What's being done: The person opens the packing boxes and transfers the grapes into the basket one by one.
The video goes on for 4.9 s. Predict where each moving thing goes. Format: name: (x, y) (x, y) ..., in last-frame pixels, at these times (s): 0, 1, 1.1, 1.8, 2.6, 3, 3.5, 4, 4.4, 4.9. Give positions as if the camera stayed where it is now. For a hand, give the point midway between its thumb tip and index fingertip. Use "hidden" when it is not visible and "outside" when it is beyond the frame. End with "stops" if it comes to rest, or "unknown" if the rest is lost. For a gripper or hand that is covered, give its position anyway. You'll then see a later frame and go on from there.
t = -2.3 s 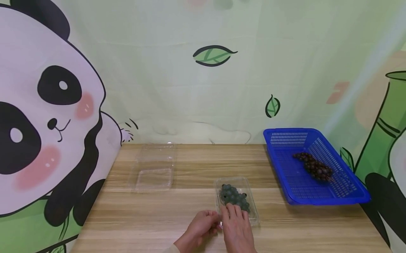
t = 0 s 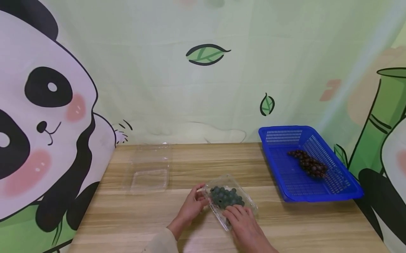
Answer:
right hand: (224, 212) (223, 215) (224, 216) (224, 207) (217, 197) (213, 195) stops

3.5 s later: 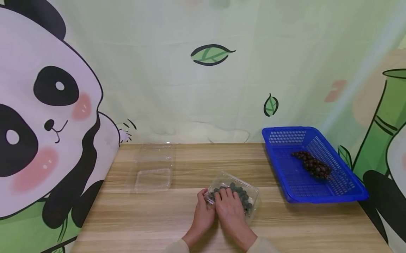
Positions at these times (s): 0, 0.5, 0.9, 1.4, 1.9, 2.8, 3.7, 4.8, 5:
right hand: (216, 194) (216, 194) (216, 194) (216, 194) (215, 194) (215, 192) (220, 184) (230, 176) (231, 173)

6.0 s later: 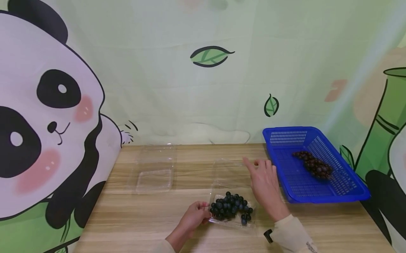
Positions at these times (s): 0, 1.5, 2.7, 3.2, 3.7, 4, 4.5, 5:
left hand: (208, 204) (208, 207) (207, 207) (207, 208) (207, 207) (205, 199) (205, 194) (206, 195)
right hand: (243, 161) (248, 159) (243, 173) (242, 177) (242, 177) (242, 176) (242, 174) (243, 173)

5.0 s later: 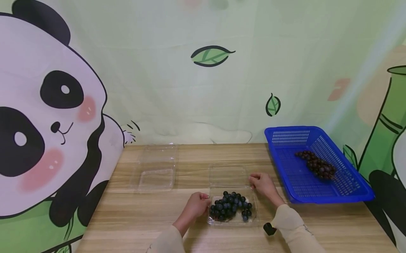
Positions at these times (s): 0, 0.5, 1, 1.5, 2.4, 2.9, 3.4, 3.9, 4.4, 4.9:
right hand: (244, 173) (245, 172) (242, 170) (231, 172) (213, 187) (208, 196) (208, 203) (210, 203) (210, 206) (210, 206)

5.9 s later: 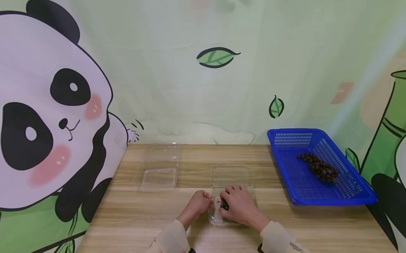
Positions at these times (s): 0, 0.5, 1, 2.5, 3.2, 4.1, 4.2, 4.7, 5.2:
bunch of black grapes: (237, 207) (236, 207) (237, 207) (236, 201) (232, 193) (231, 185) (232, 184) (234, 178) (236, 172)
right hand: (219, 198) (216, 194) (217, 192) (226, 181) (229, 174) (229, 164) (230, 162) (233, 157) (234, 150)

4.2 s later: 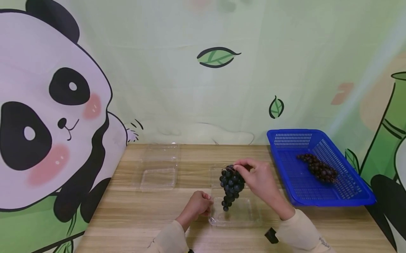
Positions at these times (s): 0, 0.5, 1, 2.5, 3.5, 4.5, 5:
bunch of black grapes: (232, 184) (234, 179) (236, 172) (253, 165) (289, 161) (328, 164) (340, 167)
right hand: (230, 163) (233, 157) (234, 150) (253, 141) (290, 136) (334, 141) (346, 145)

